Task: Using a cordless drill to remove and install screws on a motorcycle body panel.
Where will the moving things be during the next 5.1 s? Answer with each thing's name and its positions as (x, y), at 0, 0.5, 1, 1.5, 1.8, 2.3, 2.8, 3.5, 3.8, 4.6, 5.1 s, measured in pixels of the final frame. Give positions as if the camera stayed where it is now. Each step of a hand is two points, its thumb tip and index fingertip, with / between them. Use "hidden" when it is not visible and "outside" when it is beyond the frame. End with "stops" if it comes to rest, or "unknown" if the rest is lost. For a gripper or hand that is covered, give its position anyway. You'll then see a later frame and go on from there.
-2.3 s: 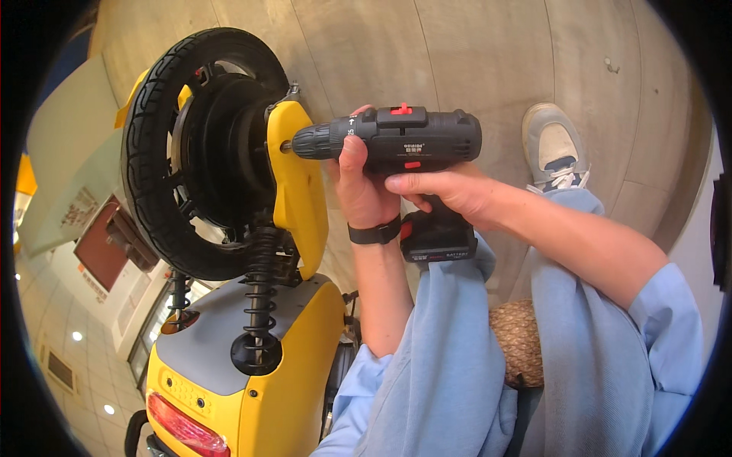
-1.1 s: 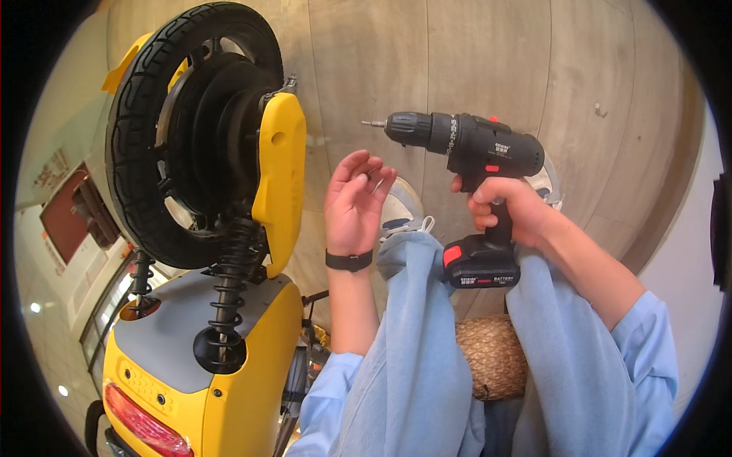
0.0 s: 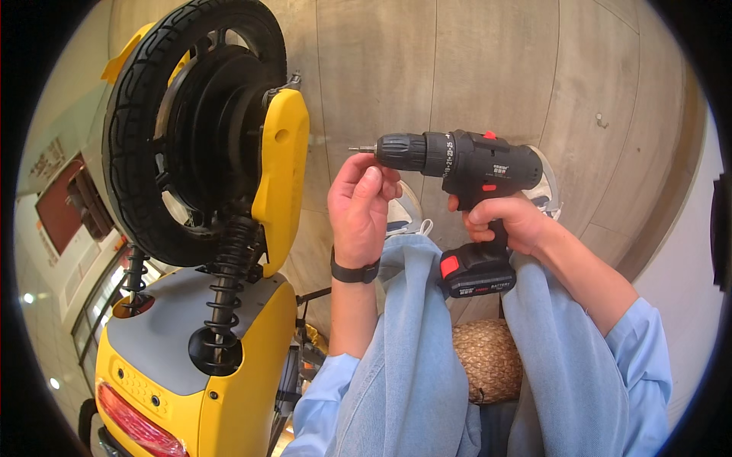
black cordless drill: (480, 183) (487, 181) (481, 190) (481, 185) (480, 179) (522, 126) (523, 111) (514, 114) stops
small black screw: hidden hidden hidden hidden hidden hidden (346, 261) (339, 277) (325, 271) (312, 257) (315, 252)
left hand: (370, 172)/(378, 151) (347, 208)/(357, 196) (274, 260)/(296, 248) (280, 265)/(295, 250) (281, 264)/(295, 247) (289, 262)/(312, 239) (344, 269)/(340, 246) (345, 274)/(341, 267) (324, 284)/(293, 276) (307, 261)/(285, 259) (310, 259)/(291, 260)
right hand: (476, 217)/(456, 204) (481, 209)/(460, 195) (477, 208)/(459, 189) (482, 205)/(465, 186) (486, 196)/(471, 177) (518, 119)/(517, 125) (519, 103)/(515, 108) (353, 284)/(336, 274) (336, 272)/(326, 270) (321, 260)/(318, 252) (318, 261)/(318, 248)

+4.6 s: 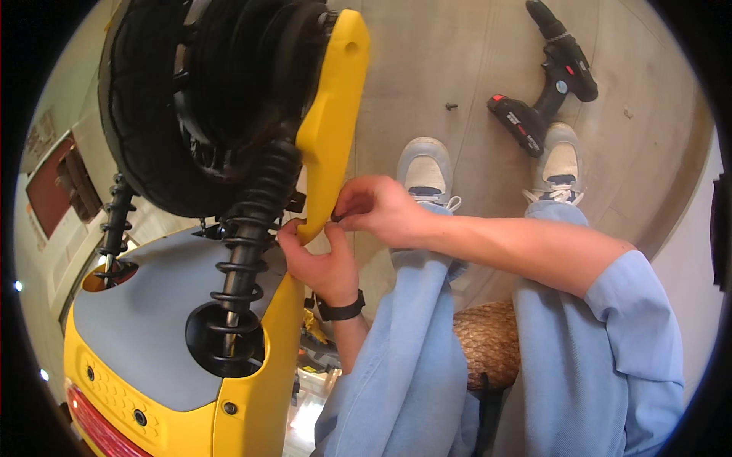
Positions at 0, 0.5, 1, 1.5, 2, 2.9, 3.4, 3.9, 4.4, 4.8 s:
left hand: (329, 221)/(302, 219) (334, 220)/(309, 220) (338, 220)/(318, 219) (335, 220)/(315, 221) (333, 216)/(309, 217) (333, 208)/(303, 213) (333, 205)/(297, 206) (333, 213)/(294, 212) (327, 216)/(292, 211) (332, 213)/(296, 207)
right hand: (346, 221)/(343, 211) (343, 221)/(341, 208) (350, 211)/(347, 206) (345, 213)/(346, 207) (344, 207)/(346, 191) (342, 198)/(345, 184) (341, 194)/(342, 184) (335, 225)/(344, 202) (339, 227)/(341, 201) (346, 190)/(336, 192)

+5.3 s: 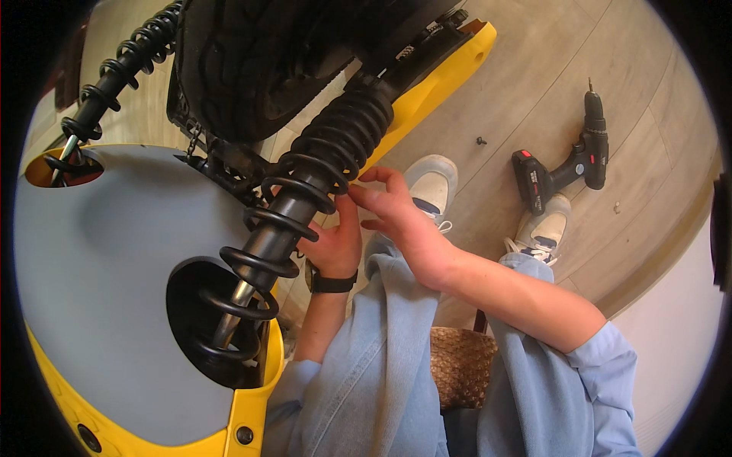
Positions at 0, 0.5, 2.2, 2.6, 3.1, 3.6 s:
left hand: (343, 190)/(306, 173) (337, 184)/(294, 171) (323, 178)/(278, 175) (323, 178)/(281, 175) (331, 176)/(281, 175) (334, 178)/(287, 174)
right hand: (370, 188)/(359, 176) (375, 170)/(359, 168) (373, 171)/(347, 169) (374, 179)/(352, 172) (372, 180)/(353, 174) (361, 199)/(346, 185)

